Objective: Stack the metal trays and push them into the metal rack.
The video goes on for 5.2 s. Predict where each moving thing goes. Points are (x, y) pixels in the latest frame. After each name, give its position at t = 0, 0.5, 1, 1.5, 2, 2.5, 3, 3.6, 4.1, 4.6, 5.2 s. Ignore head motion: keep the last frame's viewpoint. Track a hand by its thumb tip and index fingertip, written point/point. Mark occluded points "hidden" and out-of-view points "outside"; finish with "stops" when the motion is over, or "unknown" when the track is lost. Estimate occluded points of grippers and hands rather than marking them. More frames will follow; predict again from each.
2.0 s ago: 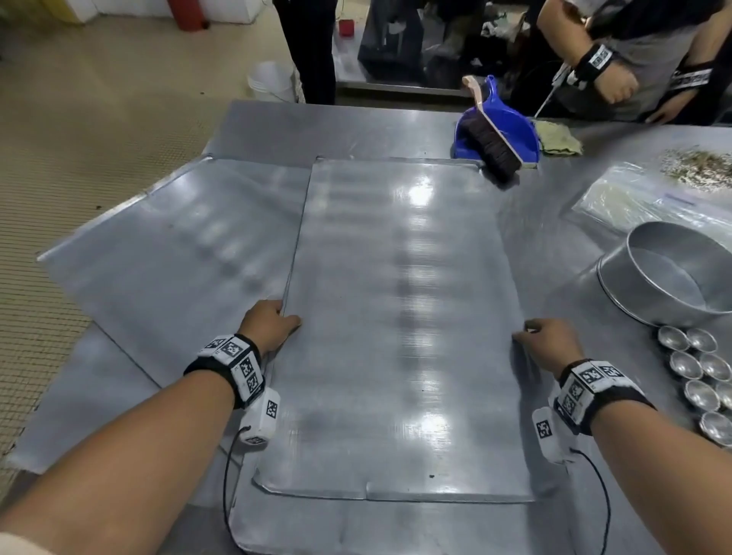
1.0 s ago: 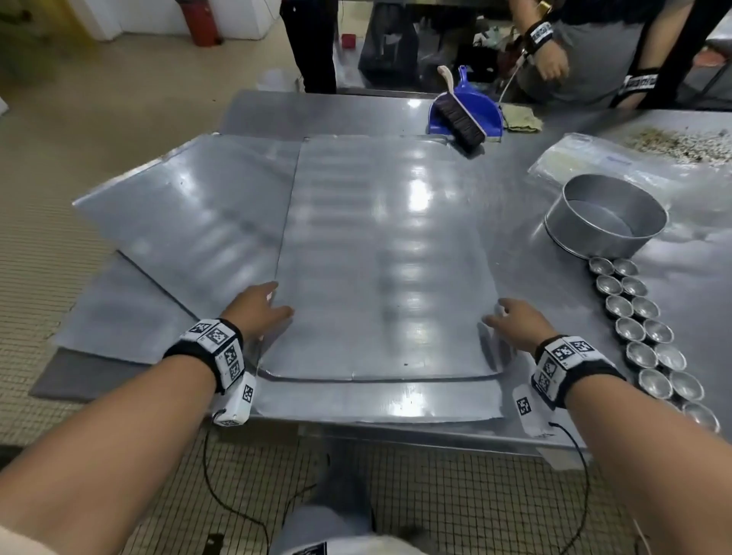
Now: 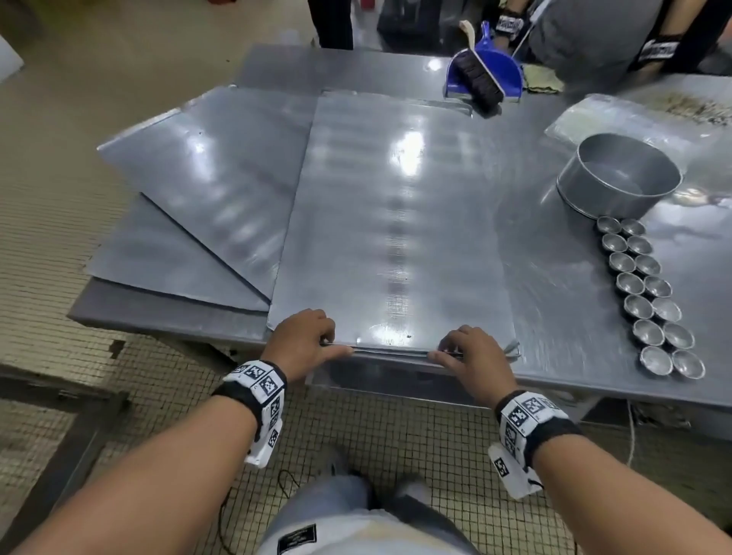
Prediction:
flat metal tray: (395, 212) (391, 215) (396, 221) (428, 267) (447, 283) (450, 297) (455, 301) (466, 317) (475, 322) (406, 209) outside
flat metal tray: (391, 352) (386, 351) (397, 359) (422, 420) hidden hidden hidden hidden hidden hidden hidden
left hand: (353, 348)/(329, 346) (307, 298)/(275, 275) (303, 309)/(291, 306) (324, 369)/(307, 344) (342, 360)/(325, 348) (344, 376)/(322, 359) (347, 375)/(326, 369) (349, 386)/(331, 385) (342, 377)/(323, 380) (249, 306)/(233, 313) outside
right hand: (429, 352)/(439, 351) (488, 320)/(512, 311) (503, 322)/(521, 311) (528, 387)/(553, 351) (558, 368)/(580, 357) (565, 394)/(588, 383) (565, 400)/(576, 390) (579, 410)/(584, 411) (608, 400)/(606, 401) (569, 280)/(566, 278) (333, 44)/(340, 66)

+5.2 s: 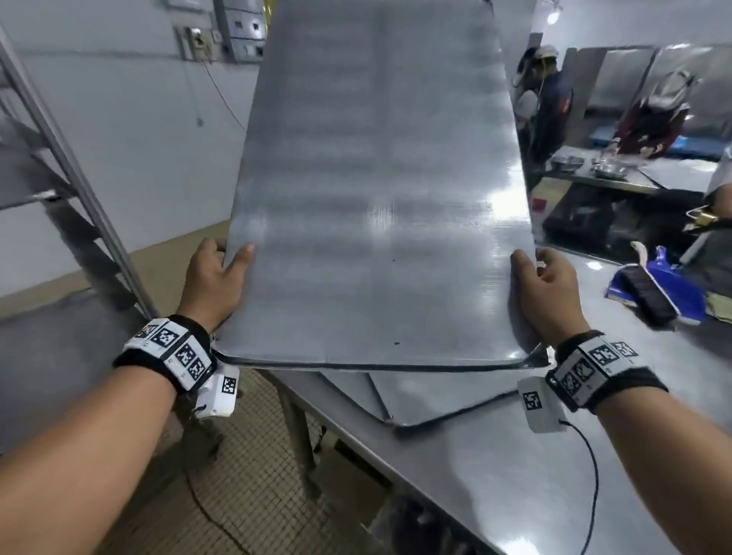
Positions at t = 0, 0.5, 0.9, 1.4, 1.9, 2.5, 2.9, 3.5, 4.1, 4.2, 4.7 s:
flat metal tray: (383, 177) (238, 117) (54, 146) outside outside outside outside outside outside outside outside
left hand: (252, 249)/(239, 250) (78, 219)/(55, 227) outside outside outside outside outside outside outside outside outside
right hand: (520, 251)/(518, 262) (397, 193)/(403, 195) (300, 206)/(310, 221) (176, 240)/(197, 247) (203, 311)/(228, 314) (211, 345)/(238, 349) (175, 328)/(207, 338) (120, 309)/(142, 317) (88, 290)/(122, 290) (85, 287)/(119, 287) (73, 275)/(105, 272)

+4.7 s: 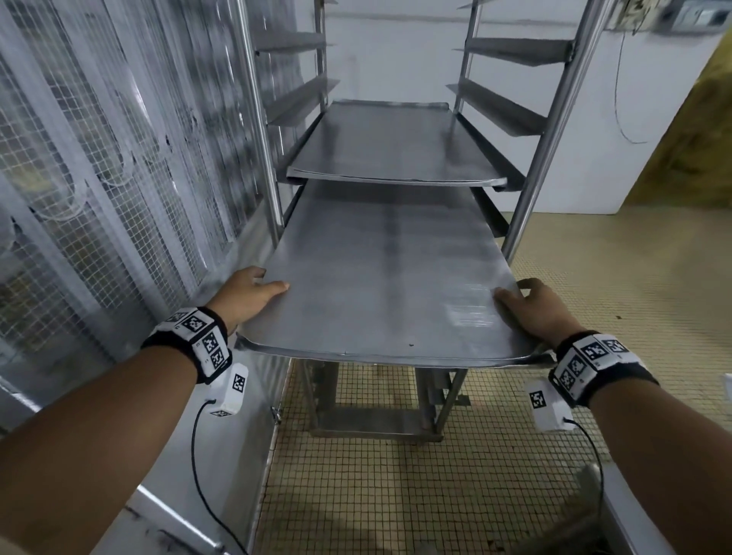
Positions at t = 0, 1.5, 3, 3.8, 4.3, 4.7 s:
flat metal tray: (389, 257) (397, 220) (398, 209) (389, 205) (378, 208) (378, 208)
left hand: (290, 280)/(270, 271) (360, 279)/(353, 271) (366, 227)/(361, 222) (370, 223)/(365, 219) (449, 300)/(446, 297) (613, 453)/(607, 437)
right hand: (496, 287)/(512, 291) (425, 281)/(429, 267) (418, 229)/(420, 222) (418, 222)/(418, 220) (491, 315)/(498, 321) outside

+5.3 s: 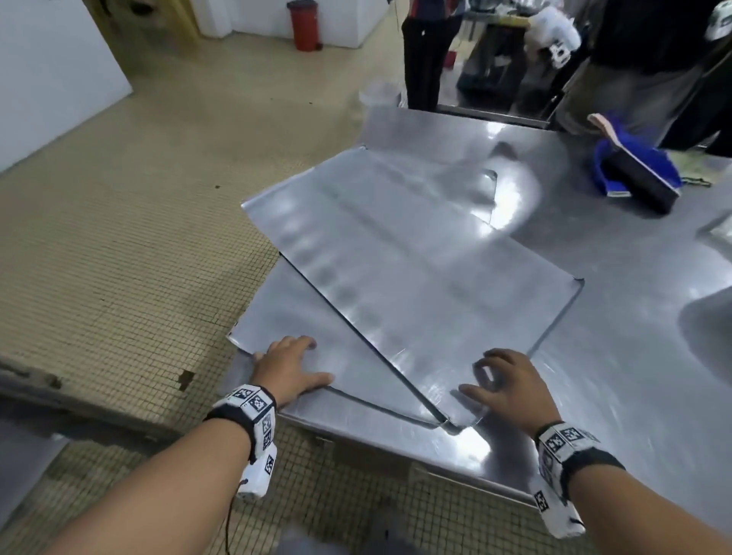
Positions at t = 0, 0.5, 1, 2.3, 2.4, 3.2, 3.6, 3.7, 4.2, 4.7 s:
flat metal tray: (412, 269) (412, 269) (389, 263) (383, 295) (386, 294) (387, 299) (385, 263) (386, 262) (391, 266) (393, 262)
left hand: (335, 375)/(315, 346) (326, 356)/(307, 328) (328, 343)/(308, 319) (327, 285)/(316, 292) (329, 285)/(318, 293) (316, 270)/(303, 263) (316, 225)/(308, 215) (321, 219)/(313, 210) (334, 214)/(332, 198) (315, 234)/(307, 242)
right hand: (461, 389)/(475, 370) (467, 422)/(479, 382) (457, 406)/(471, 400) (439, 237)/(453, 219) (438, 232)/(454, 212) (463, 243)/(466, 233) (480, 259)/(488, 246) (482, 261)/(491, 250) (482, 275)/(486, 264) (479, 271)/(482, 271)

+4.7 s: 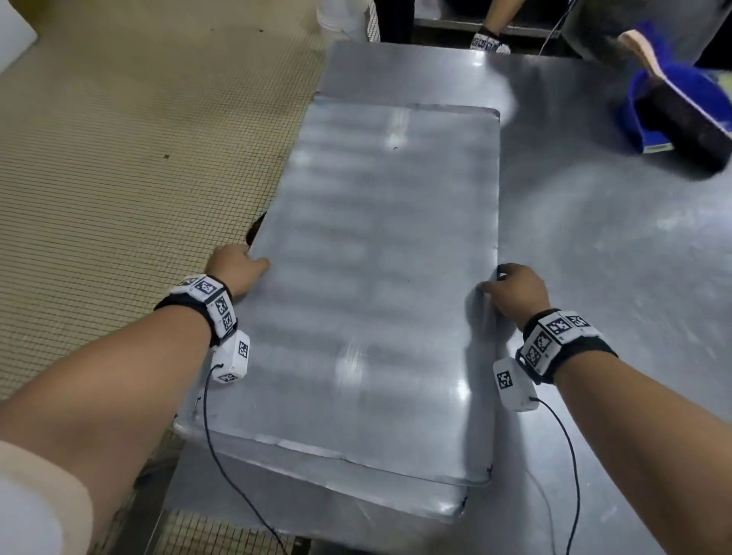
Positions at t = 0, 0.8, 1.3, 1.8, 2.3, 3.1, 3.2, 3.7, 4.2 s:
flat metal tray: (375, 269) (379, 294) (400, 319) (414, 315) (425, 331) (437, 404) (438, 404) (429, 369) (428, 388)
flat metal tray: (372, 483) (368, 517) outside (489, 538) (475, 544) outside outside hidden hidden
left hand: (267, 261)/(257, 274) (261, 332)/(238, 348) (286, 376)/(257, 395) (314, 405)/(293, 405) (400, 498)/(378, 463) outside outside (328, 508)/(275, 497) (330, 548)/(292, 521)
right hand: (485, 287)/(489, 286) (500, 346)/(497, 346) (532, 362)/(533, 363) (546, 338)/(538, 335) (488, 454)/(481, 437) outside/(468, 545) outside/(469, 545) (550, 452)/(576, 422) (552, 484)/(588, 459)

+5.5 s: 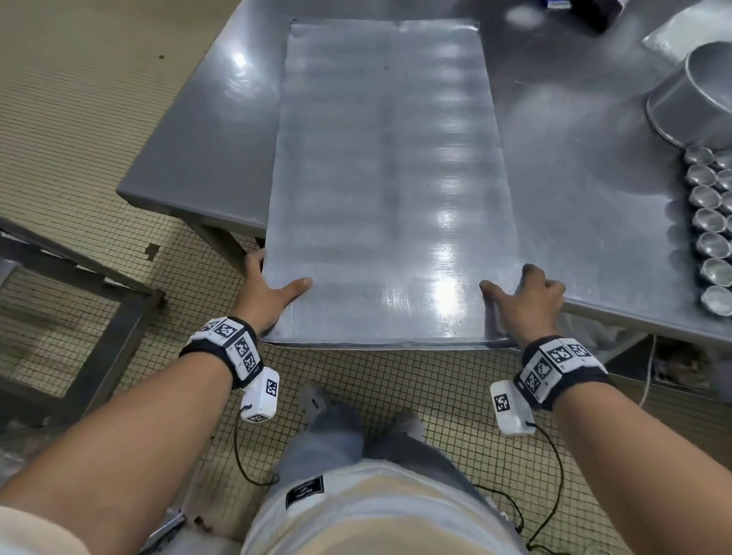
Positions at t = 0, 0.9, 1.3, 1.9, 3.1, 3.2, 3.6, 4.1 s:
flat metal tray: (389, 172) (419, 195) (419, 219) (421, 225) outside outside outside outside
left hand: (307, 281)/(267, 252) (317, 271)/(296, 265) (309, 290)/(289, 285) (293, 280)/(281, 285) outside outside outside outside
right hand: (483, 280)/(523, 269) (521, 288)/(557, 274) (518, 317)/(535, 311) (553, 299)/(553, 301) (304, 15)/(316, 38) outside outside (103, 147)/(146, 153)

